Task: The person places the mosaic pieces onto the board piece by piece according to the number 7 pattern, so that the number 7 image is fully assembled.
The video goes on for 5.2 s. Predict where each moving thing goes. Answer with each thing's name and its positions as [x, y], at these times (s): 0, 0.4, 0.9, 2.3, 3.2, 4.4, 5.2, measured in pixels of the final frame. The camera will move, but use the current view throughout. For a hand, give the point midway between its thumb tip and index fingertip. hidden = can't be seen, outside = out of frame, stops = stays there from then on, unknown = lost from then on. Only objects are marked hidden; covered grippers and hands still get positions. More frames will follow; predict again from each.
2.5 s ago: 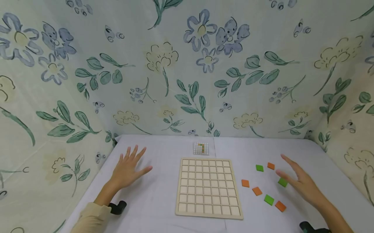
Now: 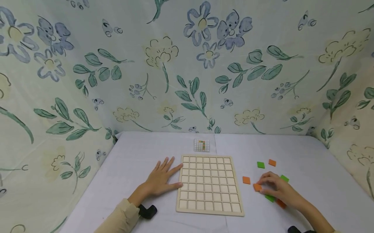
orange square mosaic tile: [257, 187] [257, 177] [246, 168] [211, 162] [201, 164] stops
right hand: [261, 188] [261, 179] [250, 170] [215, 163] [204, 164] [203, 166] [217, 160]

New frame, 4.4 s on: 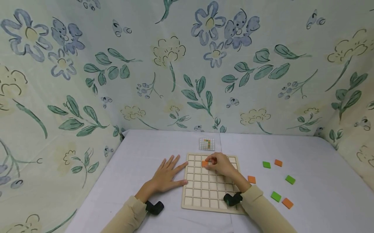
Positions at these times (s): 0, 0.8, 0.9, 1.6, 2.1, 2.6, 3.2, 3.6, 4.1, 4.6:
right hand: [208, 165] [223, 159] [227, 158] [255, 154] [269, 157] [273, 162] [272, 166] stops

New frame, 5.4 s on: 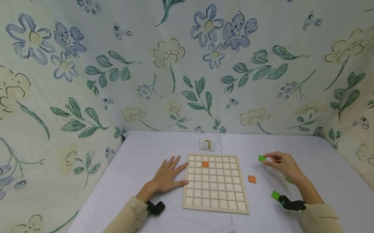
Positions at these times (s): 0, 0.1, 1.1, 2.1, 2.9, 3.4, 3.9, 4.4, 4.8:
green square mosaic tile: [262, 158] [260, 158] [240, 157] [221, 159] [214, 164] stops
right hand: [267, 161] [266, 160] [244, 158] [226, 161] [217, 165] [216, 165] [215, 165] [216, 165] [219, 163]

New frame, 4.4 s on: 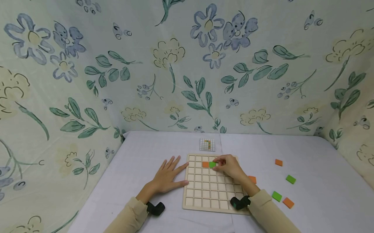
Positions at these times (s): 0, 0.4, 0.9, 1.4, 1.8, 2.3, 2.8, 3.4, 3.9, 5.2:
orange square mosaic tile: [252, 179] [252, 179] [252, 179] [252, 179] [252, 179] [252, 179] [252, 179] [253, 179] [253, 174] [232, 162]
right hand: [216, 166] [219, 163] [233, 161] [250, 169] [255, 175] [256, 180] [256, 181] [256, 180] [256, 176] [236, 163]

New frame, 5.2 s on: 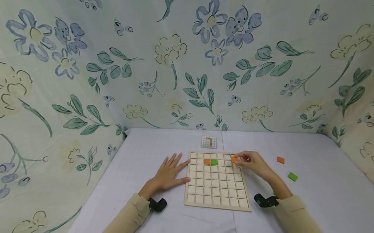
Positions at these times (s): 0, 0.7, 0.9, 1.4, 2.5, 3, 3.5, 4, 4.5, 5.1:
orange square mosaic tile: [234, 159] [225, 160] [223, 162] stops
right hand: [238, 161] [227, 161] [226, 162] [225, 163] [225, 162] [235, 158] [257, 159] [284, 165] [297, 172] [299, 177]

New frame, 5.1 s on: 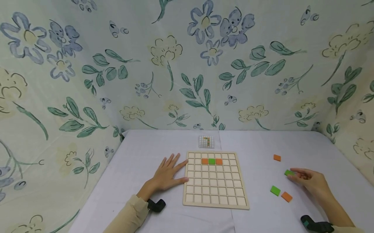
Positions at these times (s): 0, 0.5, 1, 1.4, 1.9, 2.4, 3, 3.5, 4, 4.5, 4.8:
green square mosaic tile: [289, 173] [289, 174] [289, 174] [290, 170] [283, 165] [270, 162] [252, 161] [235, 163] [223, 164] [220, 167] [219, 168]
right hand: [295, 174] [294, 176] [294, 176] [294, 170] [286, 166] [274, 164] [256, 164] [238, 164] [227, 165] [223, 167] [222, 168]

